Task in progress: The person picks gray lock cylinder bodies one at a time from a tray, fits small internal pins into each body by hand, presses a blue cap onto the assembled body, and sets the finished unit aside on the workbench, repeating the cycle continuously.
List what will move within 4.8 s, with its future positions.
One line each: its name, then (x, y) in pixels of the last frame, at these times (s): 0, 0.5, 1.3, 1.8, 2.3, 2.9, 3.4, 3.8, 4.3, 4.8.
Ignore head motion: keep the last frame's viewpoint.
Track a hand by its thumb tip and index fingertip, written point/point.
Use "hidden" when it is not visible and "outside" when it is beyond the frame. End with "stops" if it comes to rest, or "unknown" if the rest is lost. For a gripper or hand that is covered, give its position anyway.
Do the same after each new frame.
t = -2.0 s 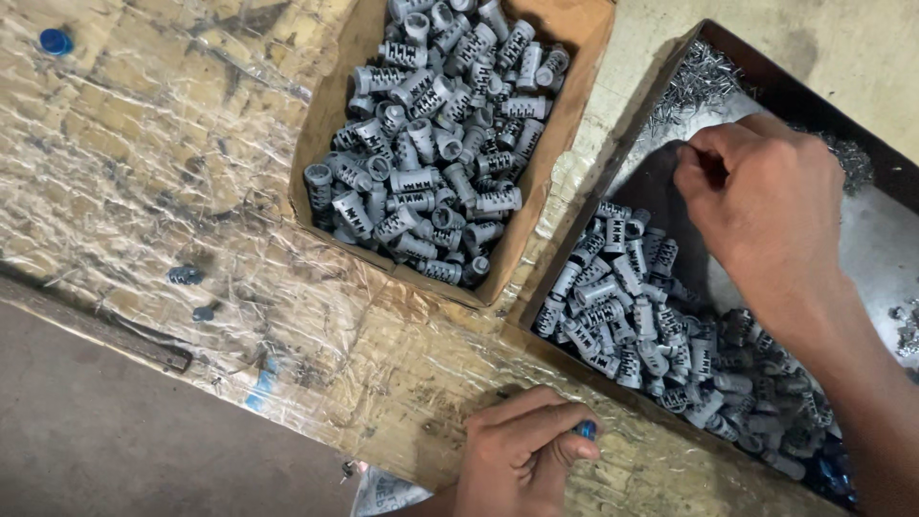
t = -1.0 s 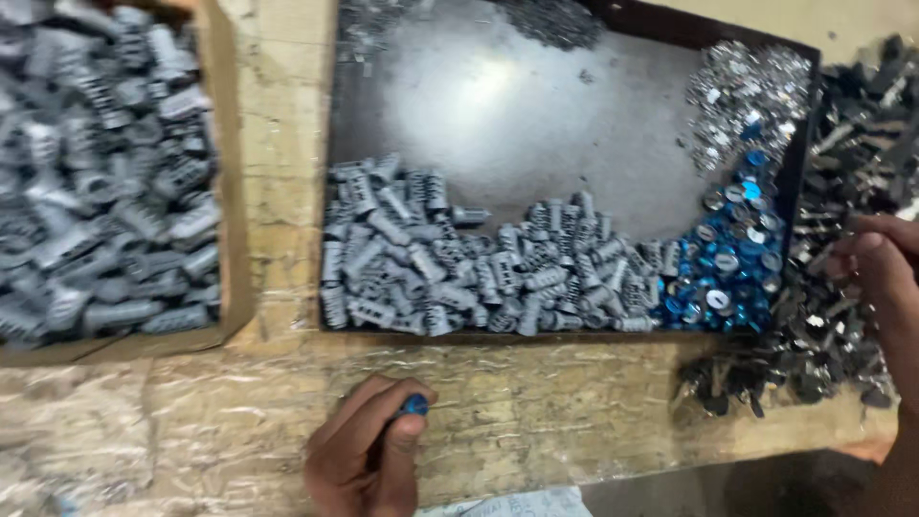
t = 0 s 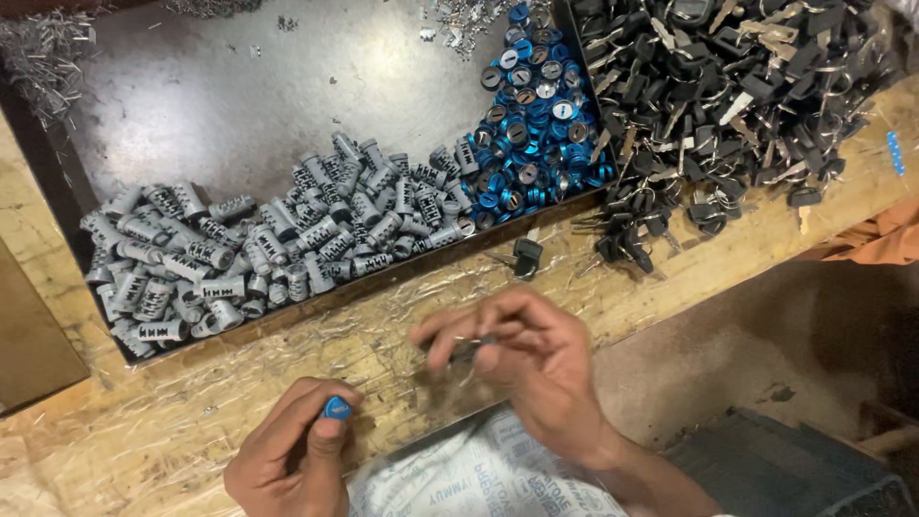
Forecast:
gray lock cylinder with blue cap: (336, 409) (367, 430) (404, 370) (423, 338) (386, 337) stops
pair of black-headed keys on a ring: (467, 352) hidden hidden (443, 311) (427, 320) stops
left hand: (340, 405)/(345, 395) (366, 426)/(368, 414) (400, 406)/(411, 385) (437, 383)/(466, 343) (369, 342)/(368, 329) (379, 370)/(400, 365) (377, 329)/(377, 330) (386, 337)/(389, 346) (397, 335)/(410, 336) (405, 333)/(410, 336)
right hand: (472, 344)/(465, 333) (421, 436)/(427, 418) (425, 394)/(420, 378) (571, 133)/(565, 112) (420, 7)/outside (489, 371)/(439, 353) (282, 52)/(274, 44) (303, 37)/(308, 25) (502, 321)/(488, 307) (507, 320)/(501, 306)

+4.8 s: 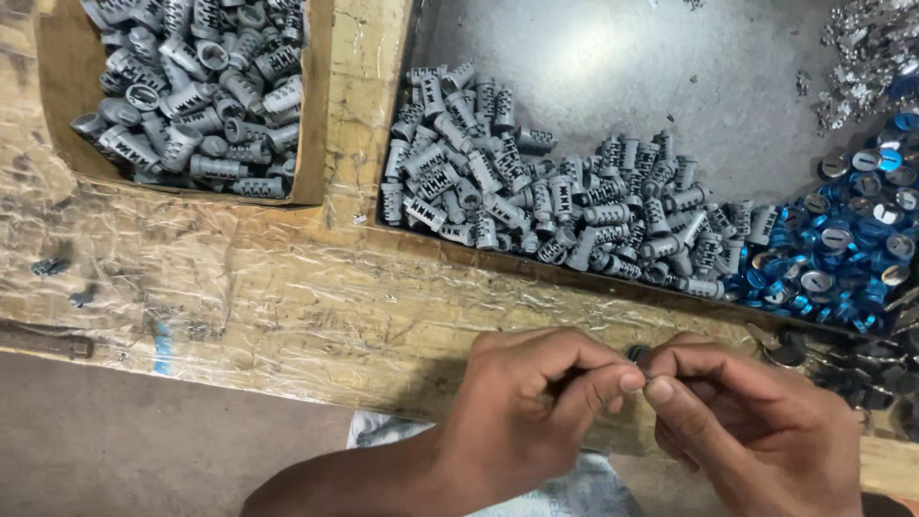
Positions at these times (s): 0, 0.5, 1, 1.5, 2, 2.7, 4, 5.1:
small metal lock shutter: (643, 382) hidden hidden hidden hidden hidden (616, 384) hidden
left hand: (639, 373)/(627, 374) (587, 339)/(579, 346) (607, 344)/(592, 345) (603, 341)/(585, 346) (574, 333)/(567, 330) (572, 324)/(566, 323) (593, 379)/(615, 379) (577, 342)/(581, 352)
right hand: (663, 396)/(661, 377) (692, 129)/(691, 117) (535, 18)/outside (619, 27)/(563, 11) (578, 24)/(554, 8) (592, 32)/(560, 23) (616, 395)/(640, 393) (744, 131)/(763, 87)

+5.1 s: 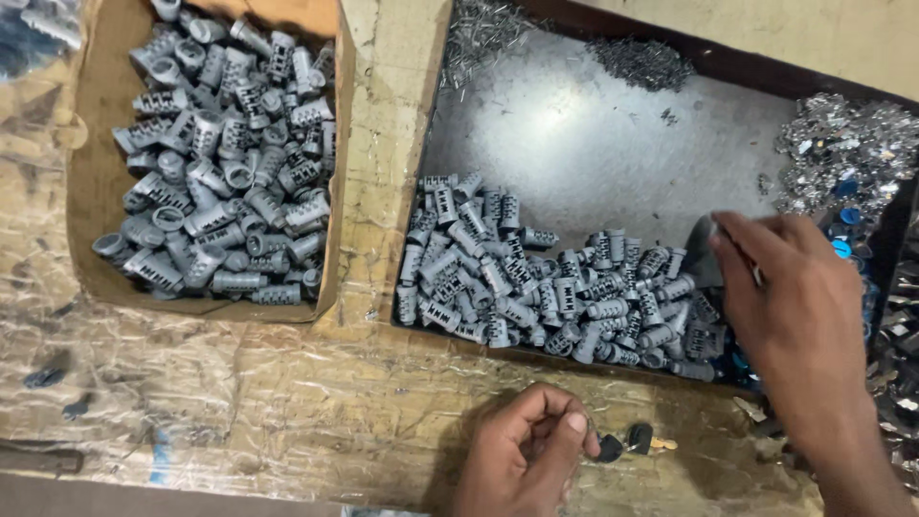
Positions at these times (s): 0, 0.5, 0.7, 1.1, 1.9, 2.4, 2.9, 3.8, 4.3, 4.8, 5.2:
pair of black-headed keys on a ring: (626, 442) (626, 442) (626, 442) (626, 442) (626, 442) (626, 442) (626, 442) (626, 442) (626, 442) (626, 442) (597, 458)
gray lock cylinder body: (708, 237) (647, 466) (645, 465) (627, 477) (592, 496) (528, 416) (538, 419) (568, 436) outside outside (441, 433)
blue lock cap: hidden hidden hidden hidden hidden (834, 244) (733, 238) (753, 293) outside outside (444, 428)
left hand: (577, 419)/(581, 428) (637, 470)/(643, 491) (633, 477)/(629, 487) (635, 482)/(631, 493) (611, 494)/(601, 490) (522, 405)/(526, 395) (531, 407)/(535, 401) (565, 436)/(563, 425) outside/(554, 509) outside/(600, 509) (447, 428)/(450, 416)
right hand: (718, 232)/(731, 196) (659, 473)/(668, 448) (655, 467)/(647, 441) (652, 480)/(638, 450) (586, 499)/(590, 467) (815, 257)/(830, 240) (780, 261)/(777, 235) (746, 297)/(752, 288) outside outside (590, 472)/(613, 433)

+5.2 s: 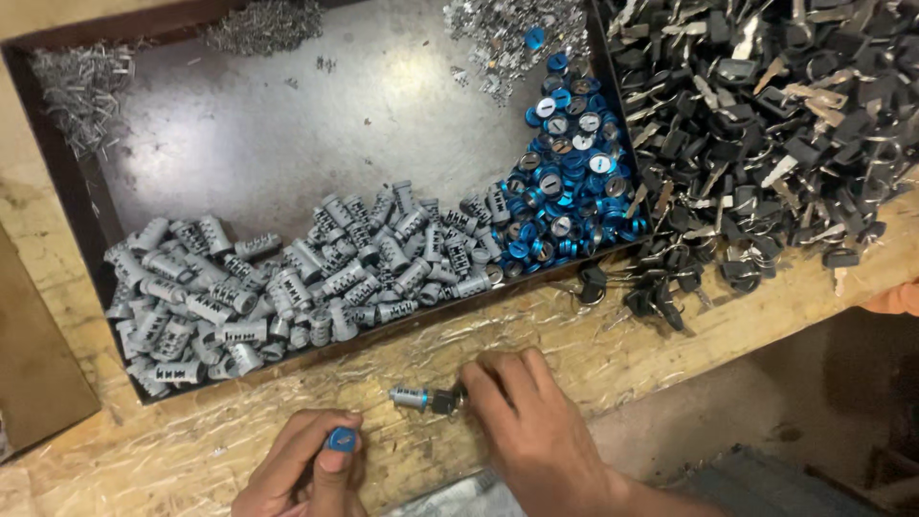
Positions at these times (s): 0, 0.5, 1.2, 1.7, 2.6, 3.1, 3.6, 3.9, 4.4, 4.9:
gray lock cylinder with blue cap: (411, 398) (459, 375) (473, 383) (470, 355) hidden hidden hidden hidden hidden hidden
pair of black-headed keys on a ring: (452, 398) (485, 396) (495, 398) (505, 301) hidden hidden hidden hidden hidden hidden
gray lock cylinder body: (339, 445) (437, 454) (457, 434) (560, 357) hidden hidden hidden hidden hidden hidden
blue lock cap: (340, 439) (440, 449) (458, 431) (546, 324) hidden hidden hidden hidden hidden hidden
small metal lock shutter: hidden hidden hidden hidden hidden hidden (369, 375) (392, 379) (430, 384) (466, 389)
left hand: (338, 439)/(347, 424) (440, 452)/(446, 434) (446, 445)/(447, 424) (471, 427)/(473, 422) (442, 372)/(446, 371) (433, 363)/(436, 354) (348, 374)/(372, 368) (406, 365)/(415, 374) (401, 373)/(412, 375) (431, 408)/(439, 407)
right hand: (474, 409)/(467, 365) (496, 421)/(507, 410) (499, 380)/(501, 380) (513, 225)/(498, 235) (457, 148)/(463, 137) (499, 100)/(487, 92) (401, 384)/(367, 355) (318, 88)/(293, 64) (369, 158)/(376, 152) (507, 381)/(493, 371)

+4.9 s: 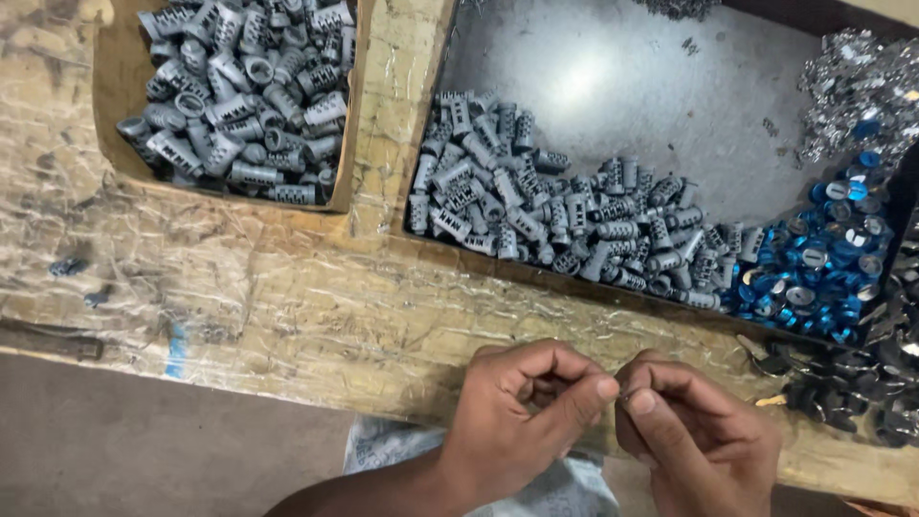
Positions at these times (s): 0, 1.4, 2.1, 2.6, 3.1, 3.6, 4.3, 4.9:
small metal lock shutter: (620, 391) hidden hidden (617, 377) (629, 390) (621, 358) (562, 324) hidden
left hand: (606, 389)/(605, 393) (553, 330)/(553, 332) (550, 329)/(550, 334) (596, 369)/(610, 373) (612, 389)/(626, 385) (600, 355)/(609, 356) (549, 316)/(556, 332) (592, 345)/(597, 361)
right hand: (647, 404)/(634, 388) (590, 65)/(584, 42) (561, 62)/(543, 52) (642, 408)/(661, 406) (638, 407)/(653, 407) (621, 366)/(619, 337) (666, 166)/(665, 127) (627, 388)/(643, 357)

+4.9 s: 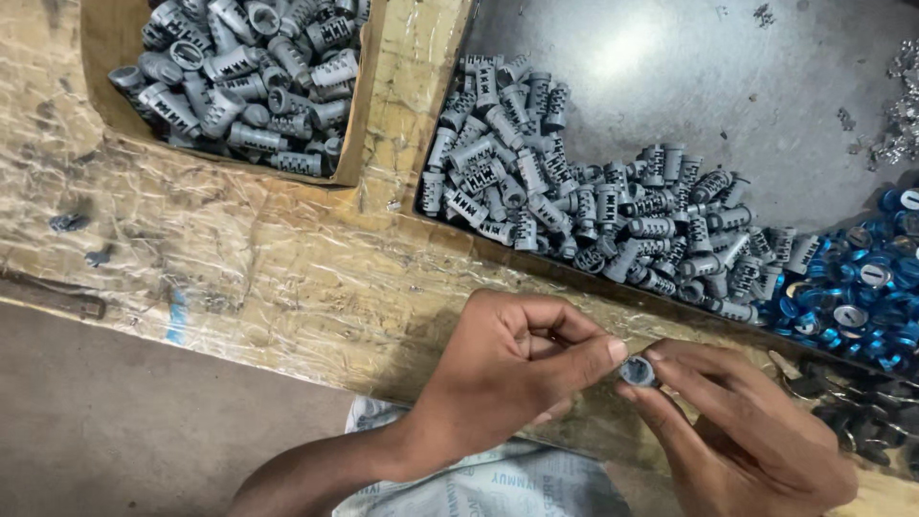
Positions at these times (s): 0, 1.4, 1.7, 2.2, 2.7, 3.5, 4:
gray lock cylinder body: (638, 372) (621, 376) (620, 384) (594, 385) (567, 365) (580, 366) (576, 435)
blue lock cap: hidden hidden hidden hidden outside (815, 175) (586, 434)
left hand: (609, 350)/(613, 365) (609, 360)/(603, 369) (614, 377)/(600, 378) (602, 383)/(579, 377) (569, 361)/(561, 356) (587, 368)/(576, 359) (578, 439)/(571, 419)
right hand: (641, 394)/(663, 363) (615, 409)/(647, 379) (611, 414)/(631, 375) (576, 386)/(608, 387) outside (815, 202)/(828, 172) (597, 457)/(625, 446)

